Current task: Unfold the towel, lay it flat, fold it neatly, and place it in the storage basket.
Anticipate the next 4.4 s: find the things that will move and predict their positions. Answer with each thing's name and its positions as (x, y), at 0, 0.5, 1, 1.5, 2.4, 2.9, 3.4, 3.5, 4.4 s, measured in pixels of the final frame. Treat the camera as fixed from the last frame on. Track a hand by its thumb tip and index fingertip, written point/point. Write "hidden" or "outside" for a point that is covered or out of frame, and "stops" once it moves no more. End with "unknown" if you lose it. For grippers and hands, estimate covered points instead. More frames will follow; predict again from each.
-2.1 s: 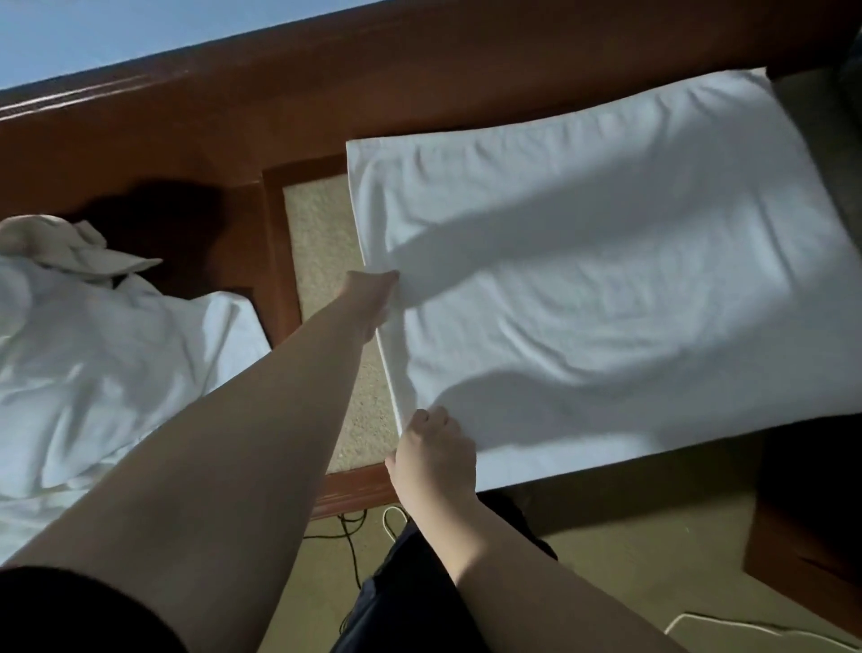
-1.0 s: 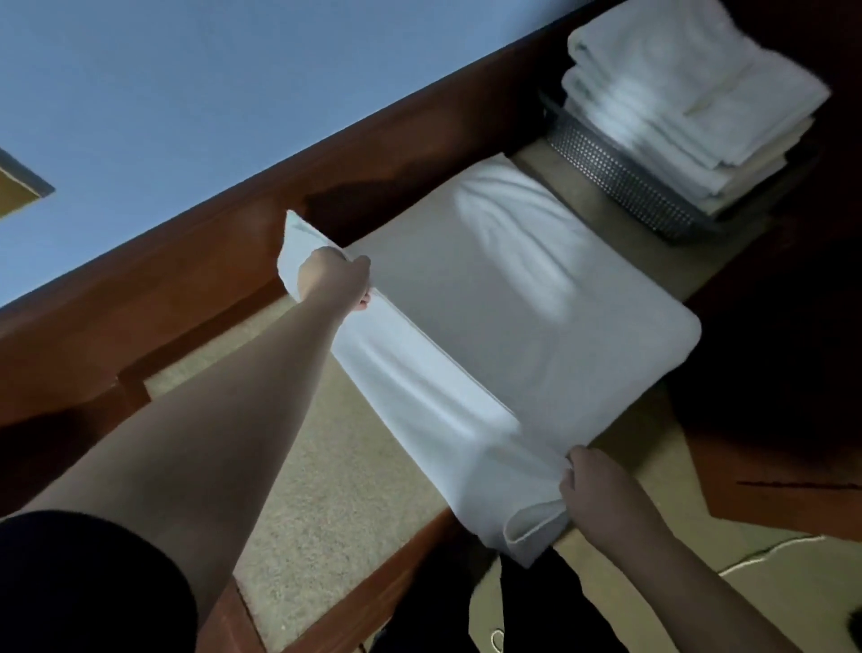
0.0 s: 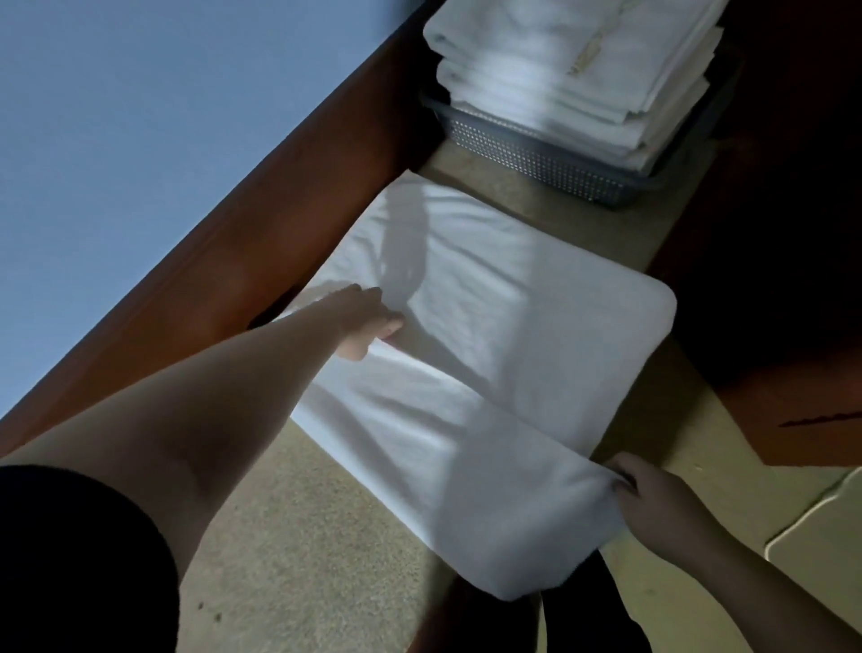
white hotel towel with gold lettering: (478, 377) (471, 369) (466, 360) (477, 364) (455, 354) (449, 350) (451, 352) (450, 348) (454, 355)
left hand: (348, 331)/(373, 337) (334, 281)/(336, 277) (323, 253)/(322, 247) (299, 261)/(302, 254) (342, 368)/(306, 337) (319, 387)/(272, 406) (307, 417)/(308, 427) (311, 402)/(293, 406) (377, 306)/(329, 288)
right hand: (613, 484)/(604, 492) (625, 438)/(623, 445) (644, 439)/(644, 449) (665, 451)/(664, 458) (466, 548)/(458, 487) (471, 555)/(472, 548) (479, 561)/(477, 565) (464, 540)/(470, 542) (498, 535)/(493, 477)

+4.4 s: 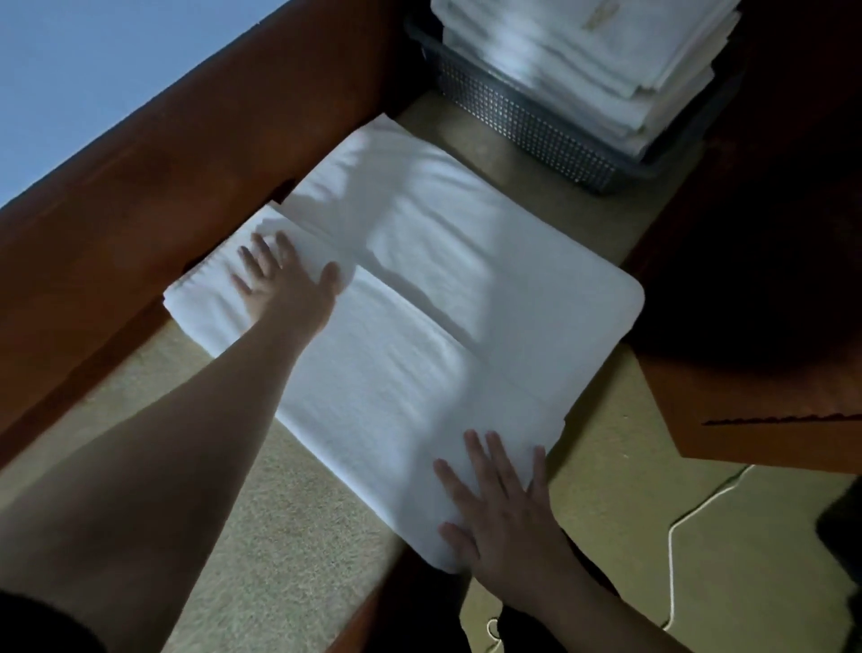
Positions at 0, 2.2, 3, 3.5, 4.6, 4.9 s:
white hotel towel with gold lettering: (418, 330) (392, 393) (370, 391) (377, 389) (409, 411) (415, 412)
left hand: (335, 264)/(279, 237) (228, 349)/(231, 320) (189, 281)/(173, 277) (271, 346)/(266, 362) (471, 567)/(481, 589) (474, 548)/(465, 551)
right hand: (445, 524)/(446, 463) (466, 556)/(467, 556) (454, 600)/(440, 591) (465, 566)/(469, 541) (566, 469)/(572, 456) (561, 458)/(549, 464)

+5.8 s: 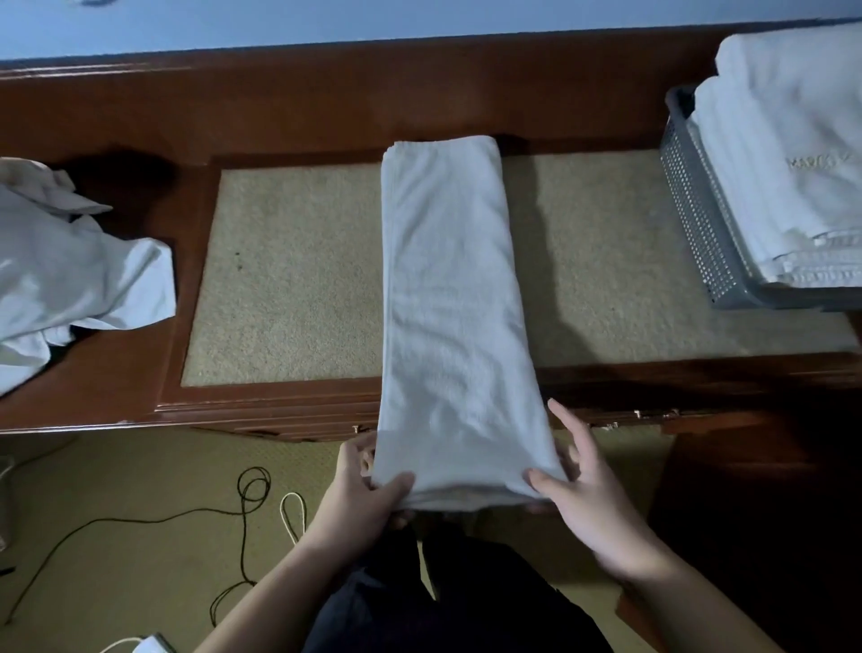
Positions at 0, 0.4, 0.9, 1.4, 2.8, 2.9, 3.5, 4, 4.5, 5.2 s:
white hotel towel with gold lettering: (455, 323) (456, 289) (448, 244) (443, 197) (448, 210) stops
left hand: (412, 472)/(385, 437) (432, 405)/(427, 378) (404, 292)/(394, 292) (401, 120)/(364, 120) (438, 169)/(422, 146) (437, 169)/(421, 146) (439, 226)/(424, 194) (441, 173)/(423, 151) (431, 174)/(415, 150) (455, 258)/(432, 218)
right hand: (528, 474)/(547, 407) (543, 392)/(538, 372) (512, 295)/(528, 290) (486, 114)/(508, 96) (452, 178)/(460, 152) (452, 178)/(460, 154) (453, 226)/(468, 198) (451, 176)/(461, 150) (452, 174)/(467, 147) (463, 259)/(468, 229)

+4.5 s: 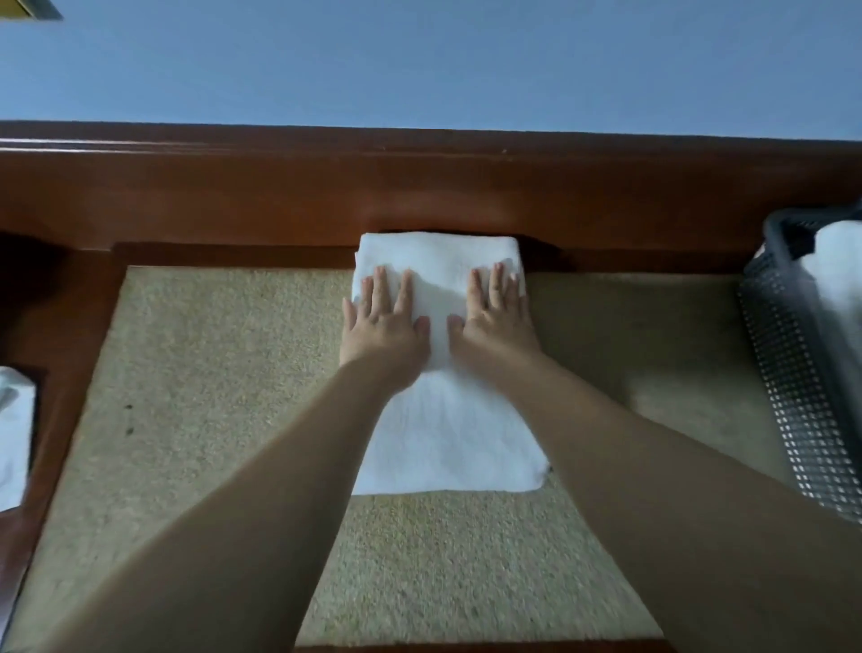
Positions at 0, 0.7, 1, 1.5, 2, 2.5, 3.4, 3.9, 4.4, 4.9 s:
white hotel towel with gold lettering: (442, 366) (442, 366) (442, 366) (506, 444) (503, 512) (482, 477) outside outside outside outside
left hand: (424, 312)/(403, 270) (452, 478)/(420, 400) (388, 473)/(395, 426) (381, 514)/(393, 443) (414, 384)/(417, 376) (419, 421)/(389, 429) outside outside outside outside
right hand: (454, 310)/(478, 267) (463, 468)/(473, 410) (495, 468)/(482, 422) (654, 512)/(620, 438) (602, 396)/(575, 354) (557, 433)/(563, 444) outside outside outside outside

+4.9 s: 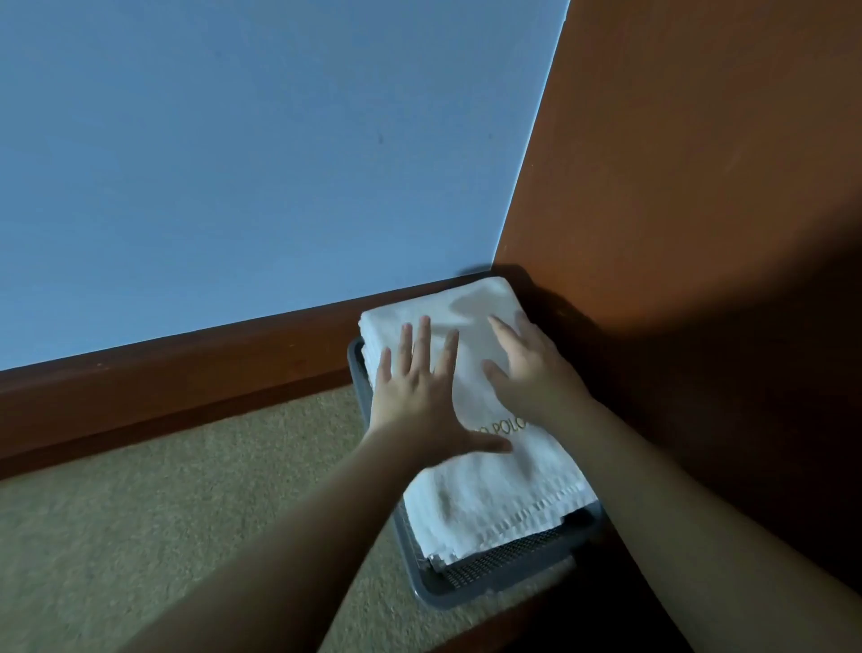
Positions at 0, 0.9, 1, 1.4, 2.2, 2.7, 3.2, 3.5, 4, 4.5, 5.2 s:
left hand: (515, 439)/(447, 323) (509, 496)/(450, 367) (513, 488)/(453, 364) (276, 495)/(239, 424) unknown
right hand: (485, 359)/(496, 314) (469, 419)/(493, 369) (469, 413)/(492, 364) (290, 440)/(311, 366) outside outside unknown

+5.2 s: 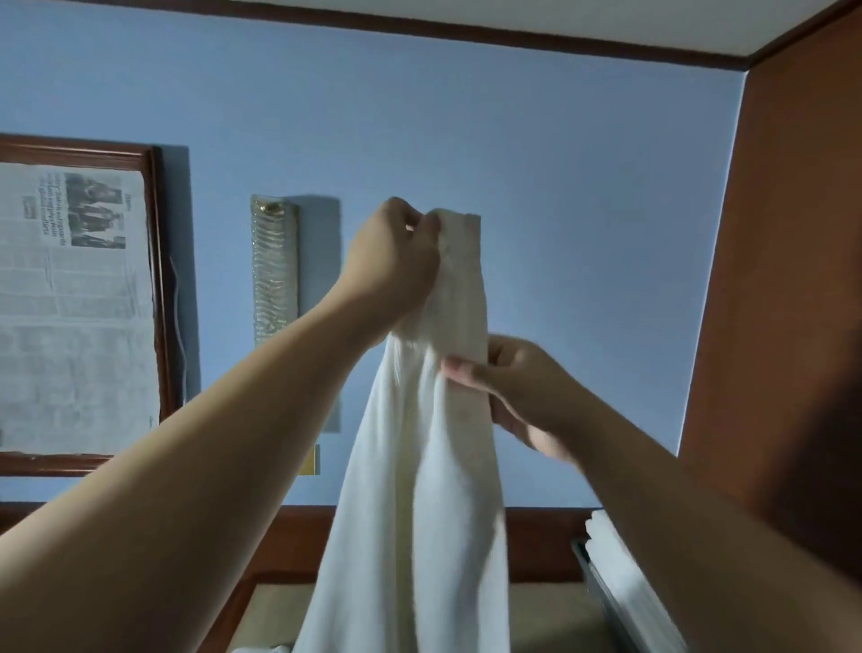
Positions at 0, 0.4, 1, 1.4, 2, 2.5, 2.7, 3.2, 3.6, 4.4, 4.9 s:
white hotel towel with gold lettering: (431, 498) (569, 508) (625, 599) (587, 611) (565, 651) outside outside outside outside outside outside
left hand: (430, 208)/(426, 230) (487, 301)/(505, 282) (512, 262)/(524, 284) (384, 337)/(373, 373) (382, 377)/(386, 389) (444, 441)/(463, 444) (535, 471)/(514, 465) (589, 619)/(581, 640) outside/(575, 647) (518, 564)/(522, 569) (458, 563)/(457, 574)
right hand: (450, 364)/(439, 361) (558, 329)/(573, 361) (627, 447)/(648, 462) (721, 415)/(731, 427) (719, 470)/(723, 480) (580, 578)/(563, 486) (521, 522)/(547, 519) (598, 484)/(598, 497) (651, 507)/(630, 505) (629, 554)/(638, 570) (654, 515)/(665, 542)

